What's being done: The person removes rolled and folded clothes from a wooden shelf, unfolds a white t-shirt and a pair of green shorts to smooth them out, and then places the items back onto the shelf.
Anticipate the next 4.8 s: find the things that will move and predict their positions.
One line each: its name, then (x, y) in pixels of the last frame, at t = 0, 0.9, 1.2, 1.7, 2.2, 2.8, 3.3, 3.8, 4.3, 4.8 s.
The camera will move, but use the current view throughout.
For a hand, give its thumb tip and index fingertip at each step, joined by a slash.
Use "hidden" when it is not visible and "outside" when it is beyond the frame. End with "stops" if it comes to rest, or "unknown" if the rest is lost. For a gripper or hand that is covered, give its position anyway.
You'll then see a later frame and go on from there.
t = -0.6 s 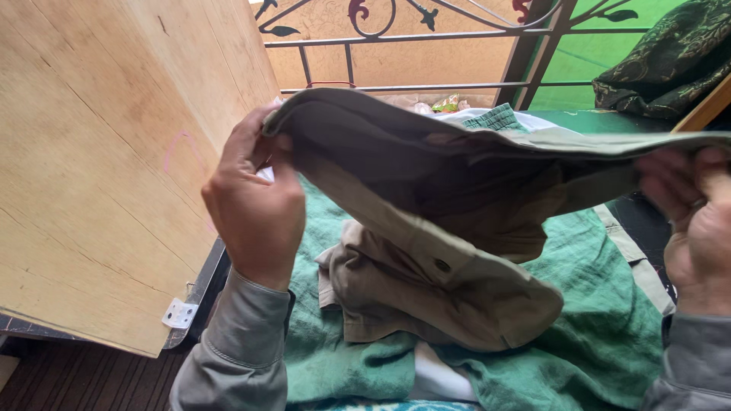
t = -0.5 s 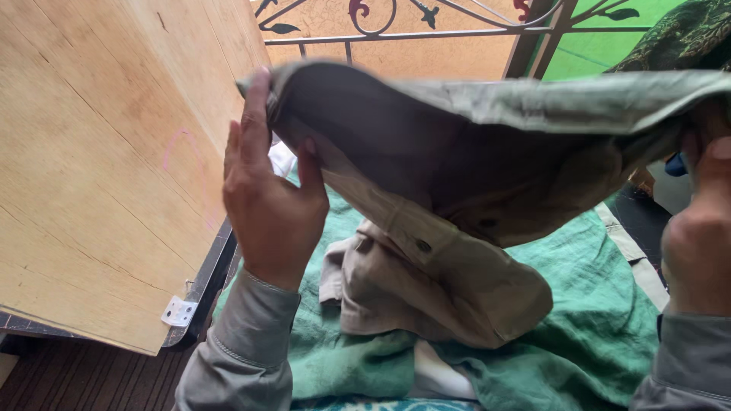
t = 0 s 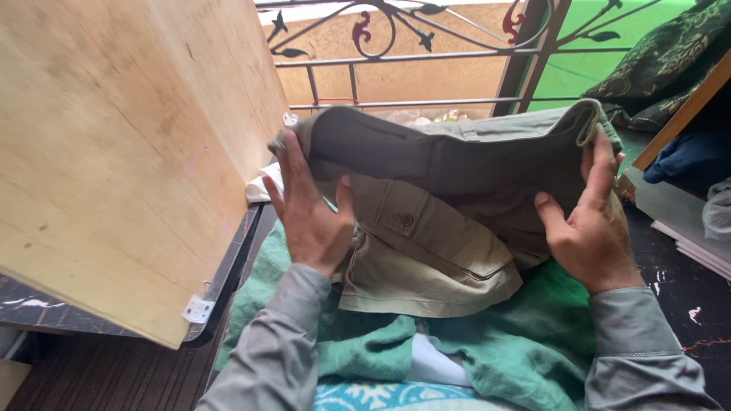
olive green cargo shorts: (440, 200) hidden hidden hidden (460, 307) (411, 219) stops
left hand: (348, 181)/(288, 136) (126, 204)/outside unknown

